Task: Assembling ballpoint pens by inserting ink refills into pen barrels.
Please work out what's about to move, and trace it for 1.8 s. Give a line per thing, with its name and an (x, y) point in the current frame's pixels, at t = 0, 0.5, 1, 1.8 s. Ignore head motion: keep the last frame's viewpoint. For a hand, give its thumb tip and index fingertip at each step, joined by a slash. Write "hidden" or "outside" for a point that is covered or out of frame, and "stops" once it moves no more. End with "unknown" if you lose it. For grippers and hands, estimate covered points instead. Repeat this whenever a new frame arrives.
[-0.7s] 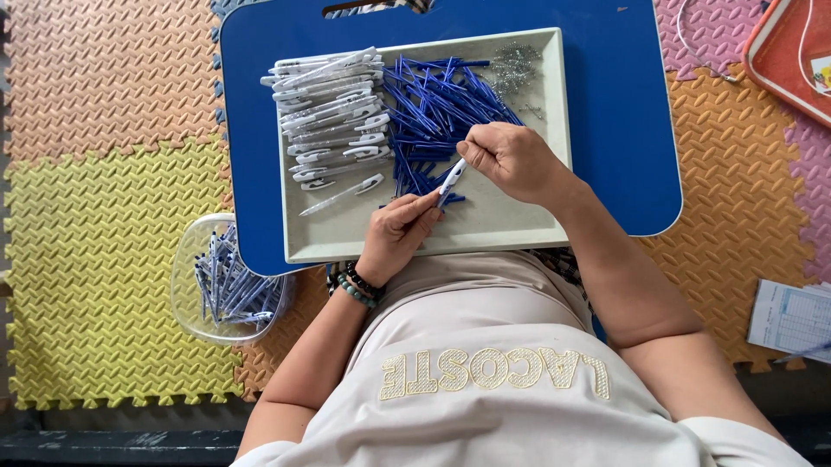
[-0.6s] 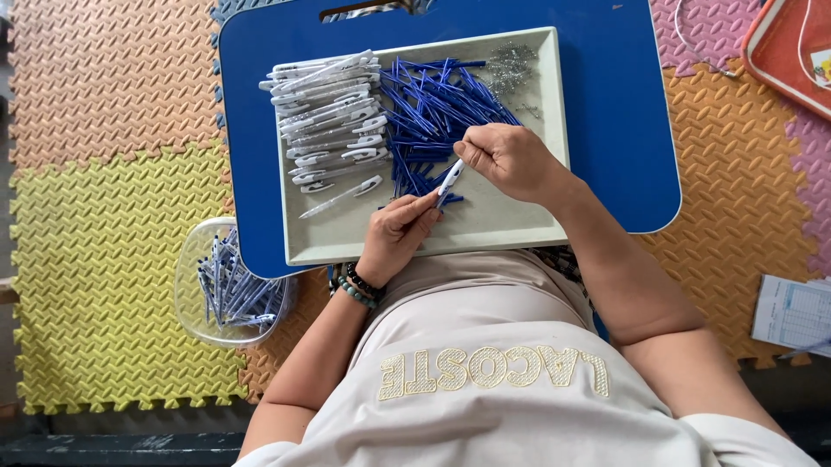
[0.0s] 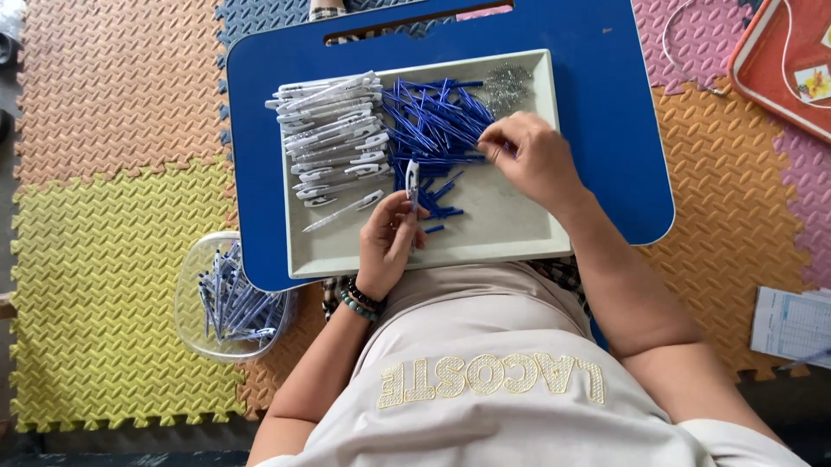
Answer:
left hand: (409, 214)/(413, 192) (410, 213)/(413, 193) (402, 218)/(401, 196) (194, 248)/(188, 238)
right hand: (483, 143)/(487, 143) (531, 112)/(536, 112) (530, 119)/(534, 122) (700, 134)/(697, 132)

